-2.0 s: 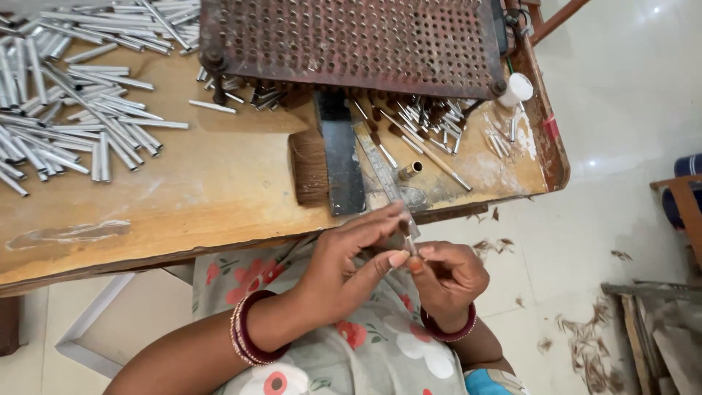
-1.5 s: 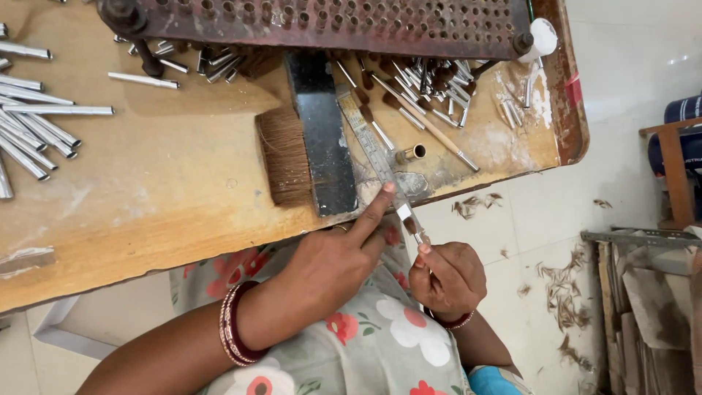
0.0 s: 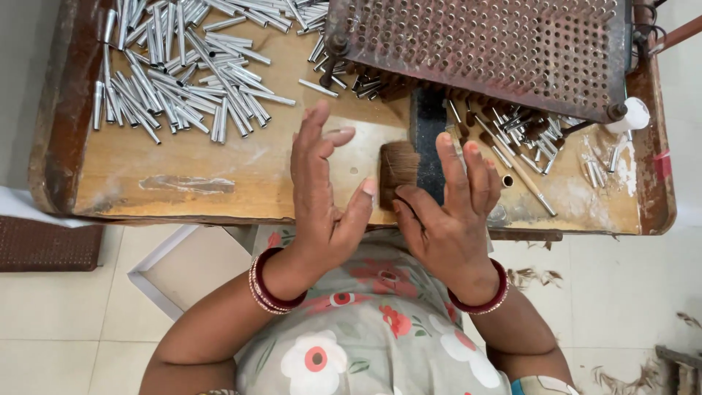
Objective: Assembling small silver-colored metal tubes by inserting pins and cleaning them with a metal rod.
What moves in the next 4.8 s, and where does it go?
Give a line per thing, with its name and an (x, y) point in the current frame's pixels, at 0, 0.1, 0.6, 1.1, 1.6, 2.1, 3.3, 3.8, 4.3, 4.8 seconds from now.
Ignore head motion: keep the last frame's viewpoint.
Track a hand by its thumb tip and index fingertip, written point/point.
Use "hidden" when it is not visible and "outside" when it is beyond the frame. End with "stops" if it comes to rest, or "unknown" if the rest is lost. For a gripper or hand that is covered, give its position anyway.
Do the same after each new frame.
small tuft of brown bristles: hidden hidden (403, 197) (451, 224) (449, 198) (530, 206) (502, 187) (504, 177) (508, 170) (503, 221)
left hand: (369, 182)/(341, 133) (371, 195)/(362, 151) (395, 202)/(395, 190) (454, 229)/(439, 230) (438, 200)/(431, 212) (489, 191)/(477, 197) (400, 158)/(385, 152) (378, 158)/(369, 157) (385, 169)/(387, 164) (486, 216)/(484, 198)
right hand: (401, 202)/(405, 192) (399, 199)/(404, 194) (414, 192)/(423, 192) (454, 229)/(465, 223) (534, 207)/(546, 200) (535, 206)/(532, 203) (477, 190)/(499, 174) (477, 183)/(499, 182) (501, 170)/(513, 165) (531, 225)/(522, 216)

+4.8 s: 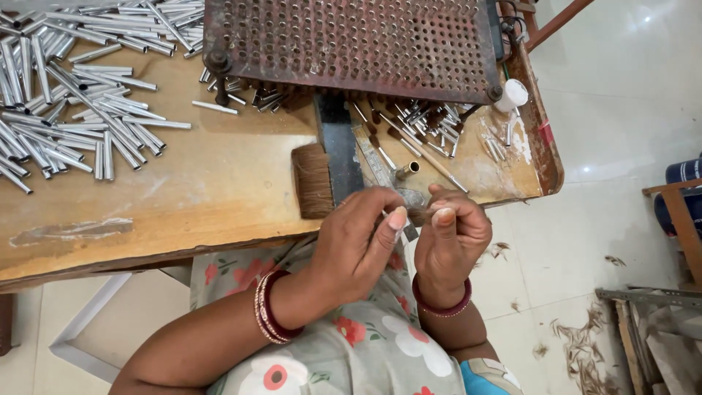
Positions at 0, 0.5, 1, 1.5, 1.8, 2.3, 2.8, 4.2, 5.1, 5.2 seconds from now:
wooden rod with metal tips: (426, 154) (426, 154) (426, 154) (426, 154) (426, 154) (426, 154) (426, 154) (437, 152) (378, 213) (380, 213)
small silver metal tube: hidden hidden hidden hidden (303, 105) (399, 234) (394, 240) (357, 210) (329, 189) (331, 190)
small tuft of brown bristles: (423, 216) (415, 225) (471, 203) (456, 204) (443, 209) (419, 233) (404, 240) (377, 220) (313, 180) (314, 182)
left hand: (399, 216)/(396, 200) (398, 222)/(395, 229) (155, 64)/(161, 63) (130, 30)/(138, 13) (291, 115)/(289, 89) (379, 245)/(394, 229) (375, 245)/(386, 230) (359, 218)/(359, 210) (332, 197)/(335, 191) (335, 200)/(338, 196)
right hand: (445, 214)/(439, 207) (403, 231)/(409, 216) (456, 208)/(456, 196) (455, 208)/(455, 197) (439, 215)/(439, 204) (426, 235)/(420, 226) (403, 245)/(408, 233) (434, 182)/(439, 173) (413, 234)/(422, 227) (412, 232)/(420, 226)

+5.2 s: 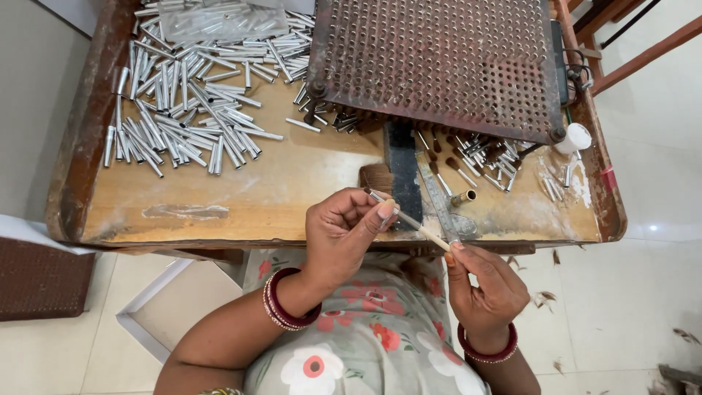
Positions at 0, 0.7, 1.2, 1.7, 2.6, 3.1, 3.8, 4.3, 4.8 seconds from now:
wooden rod with metal tips: (422, 228) (462, 188) stops
small silver metal tube: (382, 200) (428, 258) (419, 267) (426, 256) (465, 274) (447, 281) hidden hidden hidden
small tuft of brown bristles: (367, 191) hidden hidden (423, 240) (459, 262) (448, 263) hidden hidden hidden
left hand: (384, 208)/(386, 206) (417, 252)/(419, 242) (404, 240)/(406, 244) (427, 263)/(429, 268) (420, 285)/(424, 273) (448, 279)/(443, 275) (382, 242)/(372, 168) (341, 222)/(327, 190) (370, 233)/(368, 222)
right hand: (451, 250)/(461, 244) (432, 269)/(433, 254) (425, 280)/(429, 268) (426, 287)/(438, 283) (472, 285)/(471, 275) (440, 297)/(449, 297) (419, 233)/(427, 216) (378, 236)/(381, 226) (390, 223)/(395, 220)

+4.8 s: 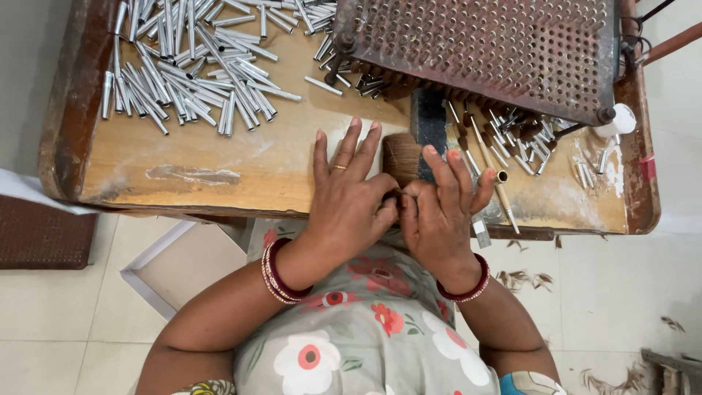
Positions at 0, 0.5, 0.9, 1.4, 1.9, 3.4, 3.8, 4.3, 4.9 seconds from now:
small silver metal tube: (324, 86) (324, 86) (324, 86) (324, 86) (324, 86) (324, 86) (324, 86) (324, 86) (361, 111)
small tuft of brown bristles: (399, 197) (450, 220) (511, 219) (505, 190) hidden (495, 172) (514, 198) (498, 239) (521, 230)
left hand: (389, 203)/(388, 191) (450, 223)/(437, 226) (458, 198)/(450, 199) (476, 196)/(517, 145) (483, 185)/(506, 128) (385, 150)/(376, 146) (441, 192)/(438, 168) (483, 226)/(472, 236) (347, 107)/(352, 101)
right hand: (412, 194)/(417, 192) (451, 227)/(462, 223) (520, 220)/(517, 213) (508, 184)/(506, 187) (477, 220)/(530, 170) (490, 174)/(505, 168) (531, 196)/(522, 195) (494, 249)/(493, 225) (520, 234)/(516, 226)

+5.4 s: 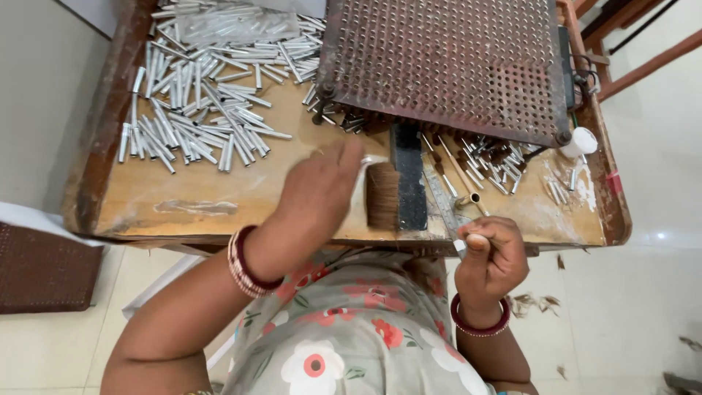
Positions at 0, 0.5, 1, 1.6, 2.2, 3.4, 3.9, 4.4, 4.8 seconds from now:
wooden rod with metal tips: (465, 181) (465, 181) (465, 181) (465, 181) (465, 181) (465, 181) (465, 181) (474, 180) (495, 217)
small silver metal tube: (373, 160) (439, 240) (438, 246) (429, 243) (434, 250) (393, 189) (351, 165) (357, 171) (364, 179)
small tuft of brown bristles: (477, 234) (453, 246) (446, 249) (444, 247) hidden hidden hidden hidden hidden
left hand: (352, 173)/(355, 155) (423, 245)/(429, 229) (418, 250)/(427, 234) (419, 248)/(425, 236) (424, 257)/(430, 242) (389, 198)/(389, 189) (351, 170)/(345, 165) (355, 176)/(350, 169) (359, 184)/(361, 179)
right hand: (476, 236)/(478, 229) (467, 248)/(458, 241) (449, 253)/(454, 245) (447, 259)/(461, 236) (444, 272)/(455, 236) (476, 184)/(478, 177) (469, 201)/(475, 189) (479, 188)/(484, 181) (499, 244)/(507, 235)

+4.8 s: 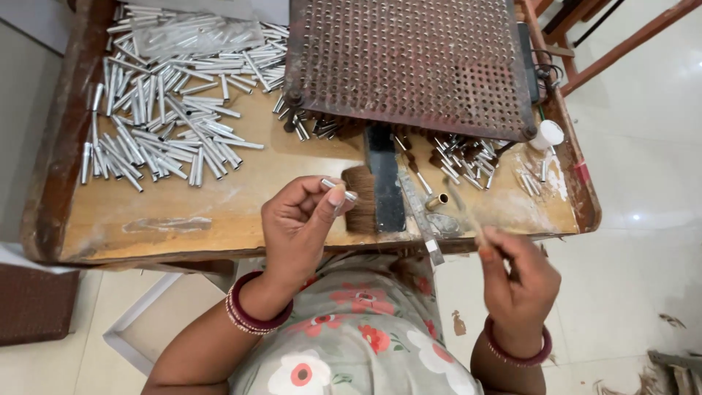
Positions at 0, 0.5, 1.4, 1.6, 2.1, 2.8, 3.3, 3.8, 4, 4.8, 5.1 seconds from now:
wooden rod with metal tips: (469, 217) (399, 226) (442, 184) stops
small silver metal tube: (339, 189) (360, 197) (412, 257) (408, 261) (404, 255) (447, 265) (468, 245) hidden hidden hidden hidden
small tuft of brown bristles: hidden (346, 187) hidden hidden (401, 240) (440, 253) (460, 231) hidden hidden hidden hidden
small tuft of brown bristles: hidden hidden hidden hidden hidden hidden hidden hidden hidden (362, 222) (409, 220)
left hand: (335, 194)/(337, 188) (361, 205)/(364, 201) (397, 242)/(401, 239) (392, 237)/(396, 241) (409, 262)/(411, 263) (408, 286)/(408, 269) (411, 288)/(412, 268) (373, 239)/(354, 166) (373, 233)/(343, 171) (358, 231)/(353, 218) (361, 226)/(356, 206)
right hand: (478, 242)/(485, 233) (433, 253)/(437, 242) (410, 266)/(415, 252) (410, 271)/(415, 257) (408, 282)/(417, 275) (456, 274)/(456, 265) (477, 249)/(481, 245) (393, 231)/(398, 219) (388, 233)/(395, 221) (369, 221)/(375, 220) (413, 223)/(420, 214)

